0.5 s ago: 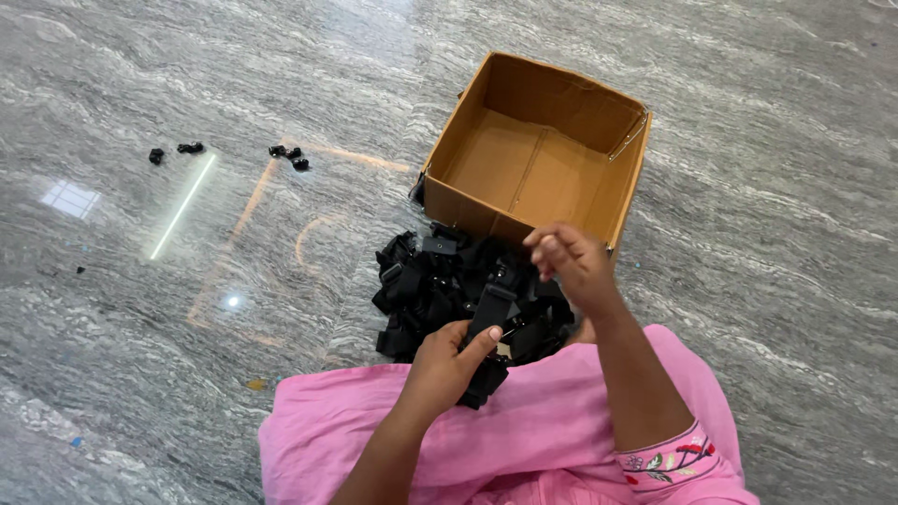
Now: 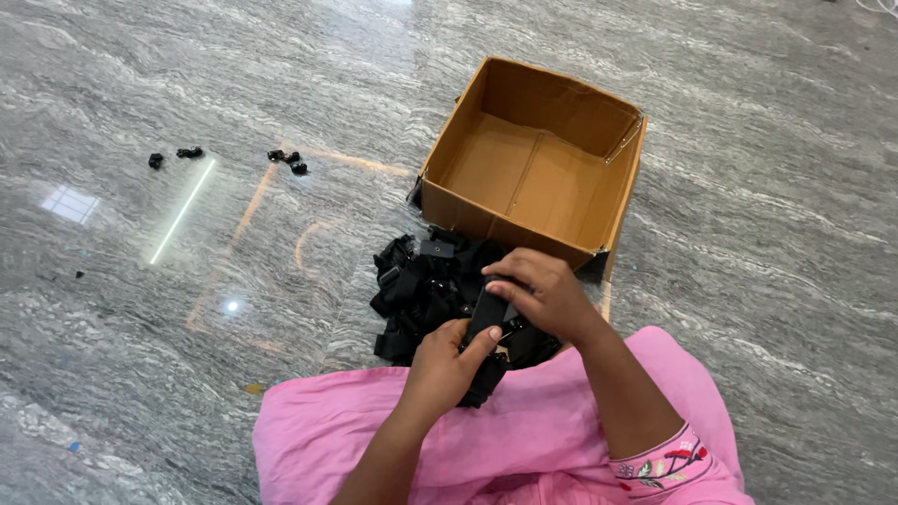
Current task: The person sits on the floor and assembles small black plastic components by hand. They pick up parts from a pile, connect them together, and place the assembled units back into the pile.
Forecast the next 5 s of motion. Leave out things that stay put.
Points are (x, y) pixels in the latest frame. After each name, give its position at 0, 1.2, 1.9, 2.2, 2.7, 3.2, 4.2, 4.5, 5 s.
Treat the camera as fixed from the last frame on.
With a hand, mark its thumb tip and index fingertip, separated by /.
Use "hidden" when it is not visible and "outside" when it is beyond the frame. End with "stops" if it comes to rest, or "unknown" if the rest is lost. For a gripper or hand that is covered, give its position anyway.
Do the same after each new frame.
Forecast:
black head strap with phone clamp: (487, 337) (484, 328) (481, 319) (485, 307) (490, 323) (494, 326) (507, 315) (506, 317) (552, 300)
left hand: (496, 328)/(482, 339) (495, 326)/(477, 331) (491, 323)/(456, 296) (501, 333)/(456, 276) (498, 328)/(477, 313) (494, 326)/(477, 306) (512, 355)/(496, 326) (510, 357)/(495, 332) (505, 362)/(505, 311)
right hand: (493, 290)/(490, 272) (494, 293)/(515, 239) (503, 317)/(499, 273) (525, 296)/(516, 269) (505, 314)/(483, 285) (509, 298)/(486, 279) (522, 333)/(522, 226) (517, 338)/(523, 230) (589, 277)/(621, 190)

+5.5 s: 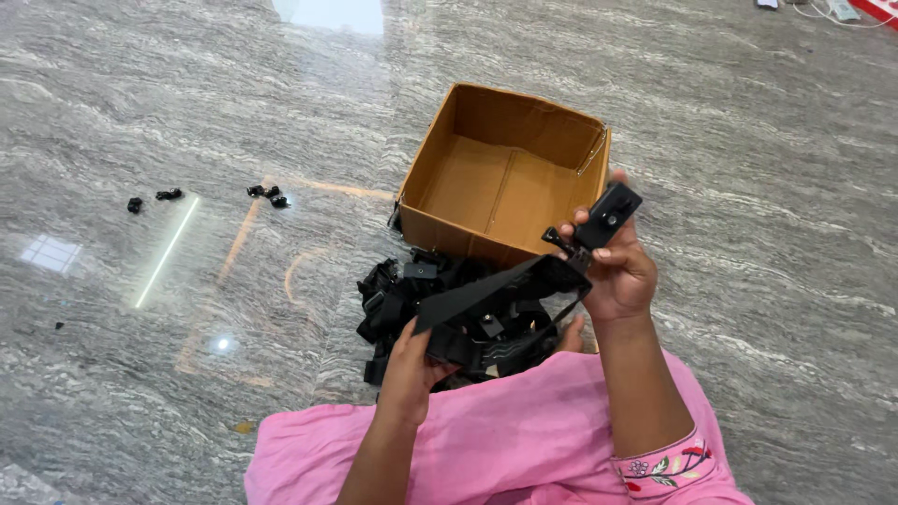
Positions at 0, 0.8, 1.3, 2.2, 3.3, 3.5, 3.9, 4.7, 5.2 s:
black head strap with phone clamp: (522, 285) (495, 273) (500, 264) (507, 281) (511, 308) (485, 318) (436, 358) (433, 357) (449, 344)
left hand: (427, 322)/(442, 311) (434, 332)/(420, 299) (419, 316)/(405, 312) (427, 338)/(421, 304) (407, 368)/(439, 351) (432, 393)/(448, 367) (433, 343)/(430, 328) (408, 348)/(406, 329) (416, 326)/(420, 308)
right hand: (600, 259)/(617, 174) (577, 226)/(591, 195) (606, 224)/(612, 191) (628, 213)/(611, 196) (635, 203)/(609, 203) (542, 222)/(538, 226) (479, 327)/(450, 296) (467, 362)/(454, 315) (479, 310)/(472, 294)

